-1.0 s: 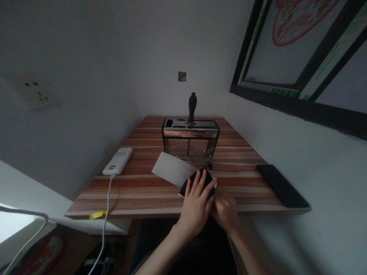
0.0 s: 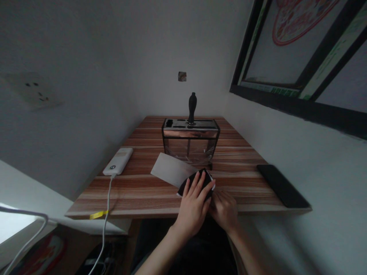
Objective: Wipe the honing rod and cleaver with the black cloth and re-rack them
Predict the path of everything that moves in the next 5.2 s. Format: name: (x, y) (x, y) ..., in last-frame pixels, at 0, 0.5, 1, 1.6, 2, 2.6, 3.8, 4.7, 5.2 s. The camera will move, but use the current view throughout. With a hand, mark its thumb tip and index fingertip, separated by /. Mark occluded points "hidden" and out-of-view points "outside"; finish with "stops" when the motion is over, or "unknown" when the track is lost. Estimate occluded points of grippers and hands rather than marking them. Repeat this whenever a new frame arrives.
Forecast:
steel cleaver: (182, 175) (182, 173) (183, 175) (183, 175) (182, 172) (183, 173) (183, 175) (183, 176) (214, 157)
black cloth: (196, 183) (191, 180) (161, 165) (159, 166) (184, 177) (203, 188) (159, 158) (150, 165) (181, 181)
left hand: (205, 197)/(213, 180) (202, 193)/(210, 178) (174, 170)/(176, 157) (171, 170)/(172, 156) (195, 186)/(200, 171) (215, 202)/(220, 184) (164, 164)/(164, 152) (146, 162)/(149, 156) (191, 190)/(198, 184)
right hand: (208, 198)/(208, 198) (206, 197)/(209, 198) (204, 198)/(207, 196) (204, 197)/(207, 197) (206, 197)/(208, 197) (214, 197)/(208, 198) (204, 197)/(207, 197) (204, 199)/(208, 197) (218, 187)/(225, 186)

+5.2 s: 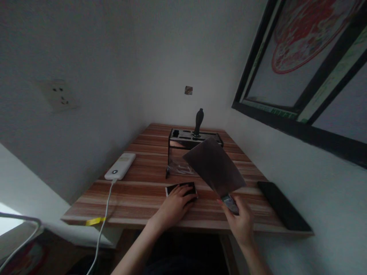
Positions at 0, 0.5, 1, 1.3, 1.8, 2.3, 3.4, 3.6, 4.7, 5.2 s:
steel cleaver: (216, 170) (260, 136) (259, 99) (241, 92) (239, 93) (231, 87) (216, 103) (215, 105) (209, 124) (203, 145)
black cloth: (181, 192) (187, 196) stops
left hand: (192, 203)/(198, 196) (196, 212)/(205, 203) (157, 147)/(162, 146) (163, 153)/(163, 150) (168, 156)/(169, 149) stops
right hand: (220, 201)/(226, 201) (271, 170)/(281, 166) (288, 125)/(299, 111) (274, 84)/(296, 81) (278, 28)/(300, 50) (258, 30)/(293, 33) (227, 65)/(236, 71) (225, 65)/(236, 71) (223, 97)/(224, 100) (215, 115)/(217, 118)

